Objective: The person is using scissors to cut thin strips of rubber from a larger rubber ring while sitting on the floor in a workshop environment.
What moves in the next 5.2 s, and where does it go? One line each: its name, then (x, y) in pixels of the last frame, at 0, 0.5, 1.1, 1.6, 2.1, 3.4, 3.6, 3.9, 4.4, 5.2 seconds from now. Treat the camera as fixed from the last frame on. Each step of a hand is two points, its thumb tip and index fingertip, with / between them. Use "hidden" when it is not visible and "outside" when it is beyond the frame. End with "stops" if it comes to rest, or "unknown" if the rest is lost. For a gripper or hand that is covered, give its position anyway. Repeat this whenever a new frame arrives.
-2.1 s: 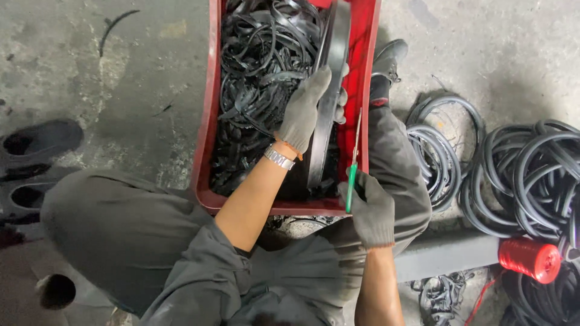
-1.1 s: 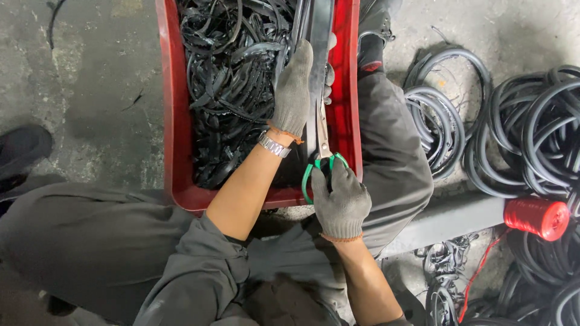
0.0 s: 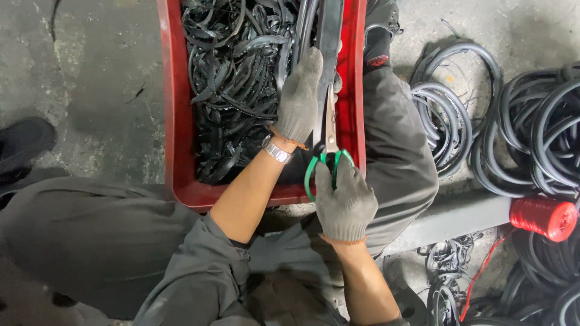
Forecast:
green-handled scissors: (331, 148) (333, 153) (333, 136) (351, 136) (353, 158) (323, 149) (323, 145) (324, 139) (324, 148) (345, 86)
wide black rubber ring: (326, 60) (324, 61) (323, 56) (331, 84) (333, 72) (314, 66) (315, 66) (316, 63) (316, 66) (335, 61)
left hand: (316, 53)/(342, 50) (315, 62)/(330, 63) (313, 59)/(331, 79) (318, 53)/(346, 65) outside/(351, 29) (302, 32)/(323, 59) (302, 40)/(322, 66) (309, 48)/(322, 69) (307, 57)/(320, 59) (321, 63)/(328, 64)
right hand: (319, 163)/(339, 153) (328, 168)/(341, 159) (324, 152)/(343, 150) (366, 148)/(353, 143) (357, 167)/(335, 165) (312, 165)/(326, 164) (312, 161)/(329, 162) (313, 152)/(329, 153) (316, 160)/(329, 157) (335, 101)/(347, 119)

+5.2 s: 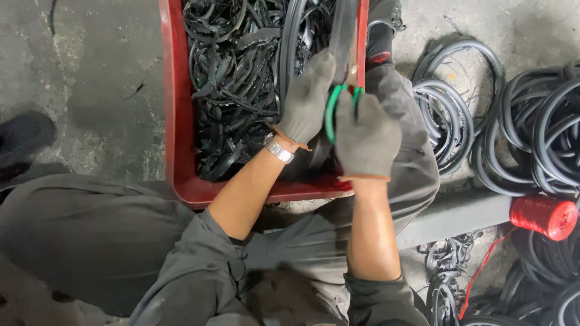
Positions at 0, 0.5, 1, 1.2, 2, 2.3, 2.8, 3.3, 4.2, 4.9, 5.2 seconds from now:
green-handled scissors: (350, 81) (329, 153) (324, 159) (318, 154) (311, 147) (311, 142) (314, 129) (313, 129) (323, 118) (342, 94) (338, 144)
wide black rubber ring: (339, 56) (312, 74) (311, 56) (300, 58) (293, 63) (294, 63) (300, 56) (296, 54) (311, 49) (327, 68) (315, 66)
left hand: (325, 59)/(332, 60) outside/(329, 18) (295, 8)/(330, 31) (279, 13)/(311, 31) (271, 15)/(300, 28) (272, 22)/(301, 30) (281, 33)/(311, 39) (282, 40)/(299, 30) (296, 48)/(316, 65) (310, 49)/(320, 38) outside
right hand: (339, 97)/(351, 115) (327, 167)/(331, 157) (322, 173)/(332, 159) (310, 170)/(328, 157) (301, 166)/(321, 158) (301, 160)/(319, 157) (302, 145)/(320, 152) (305, 145)/(322, 153) (309, 135)/(331, 147) (342, 101)/(352, 120) (337, 159)/(337, 156)

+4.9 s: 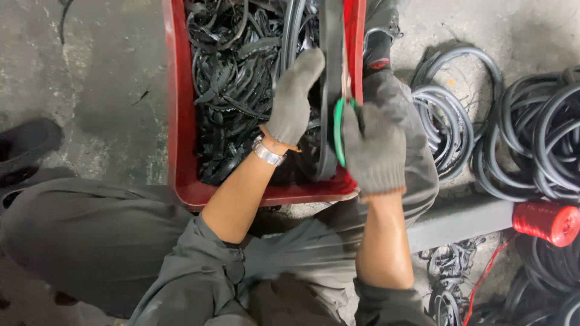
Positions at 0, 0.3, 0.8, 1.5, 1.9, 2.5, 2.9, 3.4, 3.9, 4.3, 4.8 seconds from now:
green-handled scissors: (346, 98) (342, 147) (321, 158) (316, 147) (322, 127) (328, 157) (337, 112) (336, 123) (334, 152) (316, 153) (319, 131)
wide black rubber ring: (331, 72) (319, 71) (312, 56) (305, 62) (315, 56) (328, 64) (330, 57) (320, 68) (322, 43) (304, 52) (312, 49)
left hand: (314, 54)/(323, 43) outside (302, 11)/(324, 30) (290, 25)/(319, 20) (304, 42)/(319, 33) (321, 65)/(325, 45) (325, 61)/(323, 50) (297, 5)/(310, 12) outside (285, 13)/(314, 32) (293, 23)/(298, 9)
right hand: (346, 105)/(356, 123) (341, 162)/(341, 159) (317, 176)/(327, 166) (306, 161)/(321, 157) (314, 140)/(328, 144) (326, 167)/(331, 166) (329, 124)/(342, 136) (335, 134)/(338, 133) (330, 167)/(331, 159) (307, 167)/(324, 160) (307, 146)/(323, 145)

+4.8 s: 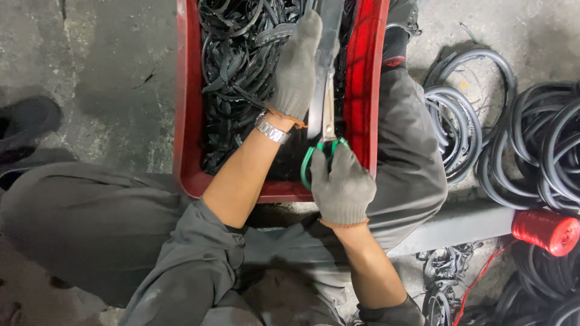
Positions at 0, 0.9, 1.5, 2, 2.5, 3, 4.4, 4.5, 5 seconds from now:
green-handled scissors: (329, 135) (334, 149) (360, 126) (352, 124) (344, 133) (335, 164) (340, 167) (334, 167) (347, 121)
wide black rubber ring: (325, 51) (334, 61) (338, 67) (343, 61) (328, 71) (327, 53) (333, 65) (333, 65) (339, 56)
left hand: (309, 23)/(313, 8) (321, 41)/(337, 48) (330, 66)/(332, 45) (335, 65)/(335, 46) outside/(339, 1) outside/(351, 5) (325, 50)/(339, 58) (324, 40)/(346, 57) (331, 53)/(329, 41)
right hand: (316, 150)/(332, 150) (324, 164)/(338, 170) (355, 139)/(363, 147) (342, 144)/(352, 150) (340, 147)/(351, 156) (331, 180)/(339, 174) (337, 179)/(345, 176) (329, 182)/(342, 181) (337, 136)/(350, 146)

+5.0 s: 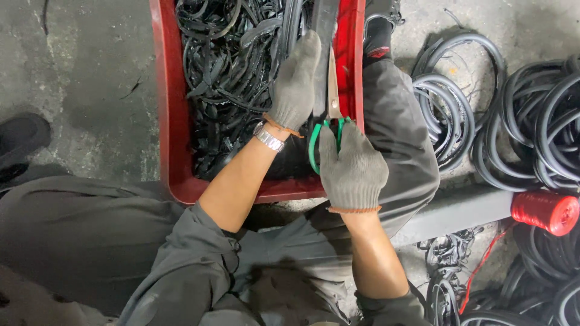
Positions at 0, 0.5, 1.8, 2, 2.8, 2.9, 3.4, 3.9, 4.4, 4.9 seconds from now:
green-handled scissors: (333, 112) (326, 152) (337, 153) (319, 149) (313, 124) (313, 120) (336, 97) (323, 130) (315, 102) (335, 86)
wide black rubber ring: (323, 47) (316, 56) (329, 41) (303, 43) (305, 44) (306, 46) (322, 49) (318, 46) (304, 41) (321, 51)
left hand: (313, 45)/(313, 33) (306, 52)/(306, 33) (325, 8)/outside (288, 9)/(311, 32) (289, 19)/(303, 2) (289, 20)/(303, 1) (307, 40)/(323, 38) (302, 38)/(323, 24) (290, 38)/(298, 26) (305, 48)/(312, 33)
right hand: (324, 129)/(338, 138) (317, 164)/(332, 167) (333, 171)/(340, 160) (314, 166)/(327, 159) (301, 141)/(322, 141) (301, 136)/(322, 136) (331, 107)/(339, 115) (314, 146)/(330, 148) (303, 118)/(322, 128) (329, 102)/(342, 115)

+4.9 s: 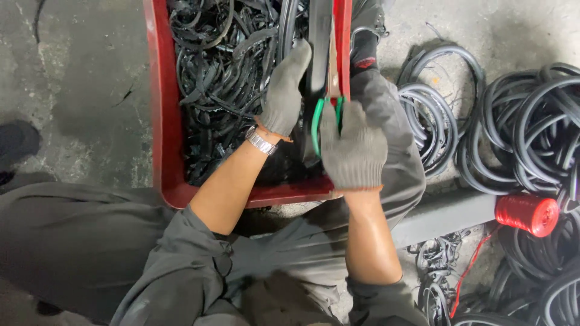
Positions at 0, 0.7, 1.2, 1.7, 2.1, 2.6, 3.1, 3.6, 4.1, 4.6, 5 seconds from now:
green-handled scissors: (333, 92) (339, 145) (310, 160) (307, 144) (326, 106) (314, 153) (319, 108) (325, 138) (322, 156) (307, 147) (304, 130)
wide black rubber ring: (318, 60) (323, 59) (304, 65) (298, 61) (317, 58) (312, 61) (309, 54) (312, 65) (314, 49) (296, 57) (293, 52)
left hand: (303, 57)/(309, 43) (295, 9)/(330, 23) (292, 39)/(316, 43) (285, 42)/(305, 34) (303, 53)/(304, 41) (298, 54)/(303, 39) (300, 53)/(299, 40) (293, 2)/(298, 8) outside/(322, 2) (281, 26)/(307, 21) (279, 27)/(305, 19)
right hand: (327, 108)/(340, 120) (346, 155)/(326, 159) (303, 175)/(318, 167) (297, 160)/(315, 163) (321, 120)/(331, 127) (308, 168)/(319, 166) (308, 122)/(324, 138) (319, 154)/(328, 154) (318, 175)/(330, 162) (297, 163)/(318, 156) (294, 148)/(313, 147)

